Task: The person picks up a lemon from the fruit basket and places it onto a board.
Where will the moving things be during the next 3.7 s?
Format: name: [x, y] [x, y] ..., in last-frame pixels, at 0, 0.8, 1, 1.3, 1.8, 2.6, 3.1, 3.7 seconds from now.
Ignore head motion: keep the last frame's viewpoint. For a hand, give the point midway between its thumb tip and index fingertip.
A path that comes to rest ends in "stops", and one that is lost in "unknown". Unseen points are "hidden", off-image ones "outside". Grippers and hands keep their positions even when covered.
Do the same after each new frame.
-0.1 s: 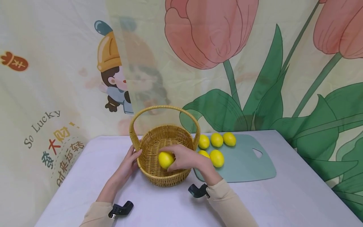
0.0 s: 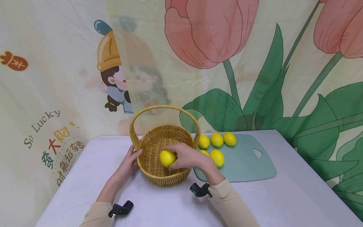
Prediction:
yellow lemon: [168, 158] [185, 153] [191, 151] [197, 153] [217, 145] [231, 154] stops
right hand: [164, 160] [182, 154] [187, 152] [194, 153] [213, 147] [229, 156] stops

